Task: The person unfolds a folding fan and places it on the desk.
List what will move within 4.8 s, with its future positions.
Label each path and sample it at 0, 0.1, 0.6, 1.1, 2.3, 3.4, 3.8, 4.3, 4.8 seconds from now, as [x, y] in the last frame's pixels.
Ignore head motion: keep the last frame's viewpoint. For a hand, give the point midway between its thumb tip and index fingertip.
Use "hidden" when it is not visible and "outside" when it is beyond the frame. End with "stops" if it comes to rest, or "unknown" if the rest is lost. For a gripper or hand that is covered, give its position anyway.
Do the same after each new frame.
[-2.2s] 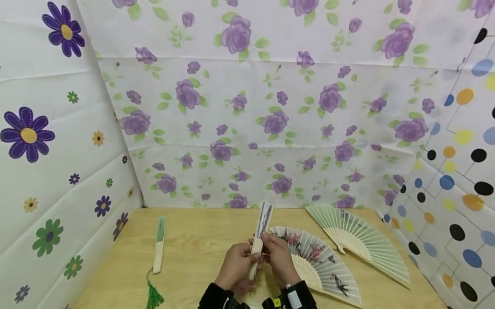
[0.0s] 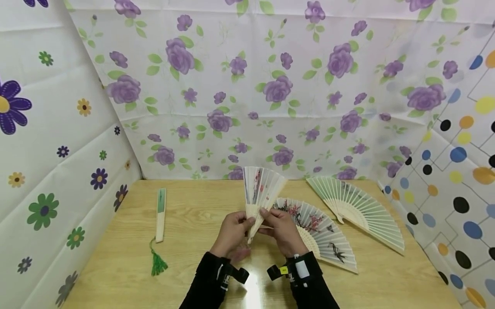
white floral folding fan with pink tassel: [259, 199] [258, 198] [257, 195] [255, 191] [253, 187] [251, 187] [251, 184] [250, 182] [247, 180]
left hand: [253, 217] [253, 215] [251, 213] [247, 211] [242, 207] [240, 206] [240, 206] [238, 204] [237, 202]
right hand: [255, 209] [257, 208] [258, 206] [258, 204] [258, 206] [262, 203] stops

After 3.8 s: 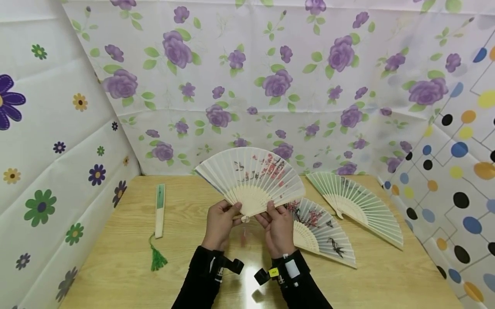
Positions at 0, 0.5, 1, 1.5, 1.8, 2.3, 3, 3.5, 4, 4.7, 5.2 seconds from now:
white floral folding fan with pink tassel: [250, 180] [249, 178] [247, 176] [246, 175] [246, 173] [244, 172] [228, 219] [239, 254] [248, 256] [247, 260] [236, 258]
left hand: [239, 202] [237, 200] [236, 198] [234, 198] [236, 198] [235, 197] [203, 238] [208, 259] [214, 264] [213, 271] [206, 268]
right hand: [263, 198] [262, 197] [263, 197] [263, 196] [265, 198] [268, 197] [248, 248] [258, 278] [268, 281] [266, 296] [265, 295]

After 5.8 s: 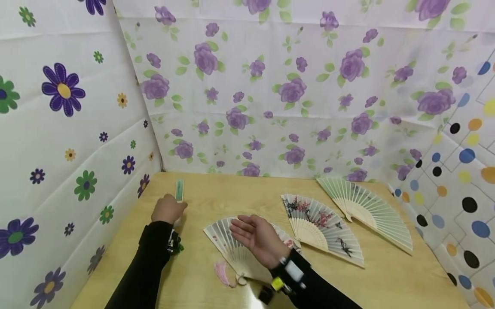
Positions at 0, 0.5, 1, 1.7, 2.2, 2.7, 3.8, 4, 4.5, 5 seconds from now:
green folding fan with green tassel: [179, 198] [180, 200] [186, 197] [247, 188] [259, 188] [263, 186] [259, 183] stops
left hand: [180, 203] [183, 213] [186, 205] [246, 202] [257, 204] [259, 206] [254, 202] stops
right hand: [241, 217] [222, 195] [219, 192] [243, 186] [256, 190] [261, 192] [257, 189] [255, 190] [258, 188] [259, 187]

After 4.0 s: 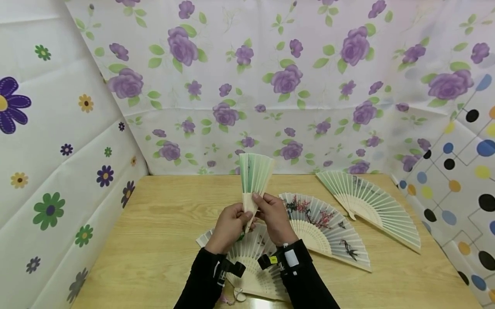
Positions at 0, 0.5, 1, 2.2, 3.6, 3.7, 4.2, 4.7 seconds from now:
green folding fan with green tassel: [253, 188] [254, 186] [254, 184] [252, 182] [249, 179] [249, 179] [246, 176] [244, 173]
left hand: [250, 209] [250, 207] [249, 207] [247, 204] [242, 205] [243, 204] [238, 203] [236, 199]

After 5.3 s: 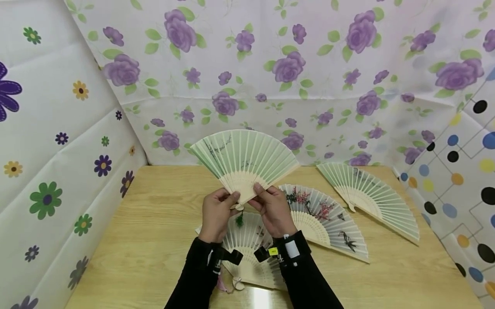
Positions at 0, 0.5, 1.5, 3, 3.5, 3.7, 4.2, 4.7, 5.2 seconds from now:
green folding fan with green tassel: [244, 166] [241, 162] [239, 160] [236, 156] [232, 157] [213, 157] [179, 181] [178, 193] hidden
left hand: [237, 192] [235, 189] [232, 186] [233, 186] [227, 186] [212, 188] [179, 202] [179, 212] unknown
right hand: [251, 184] [251, 182] [250, 181] [259, 180] [253, 179] [235, 174] [202, 183] [199, 187] unknown

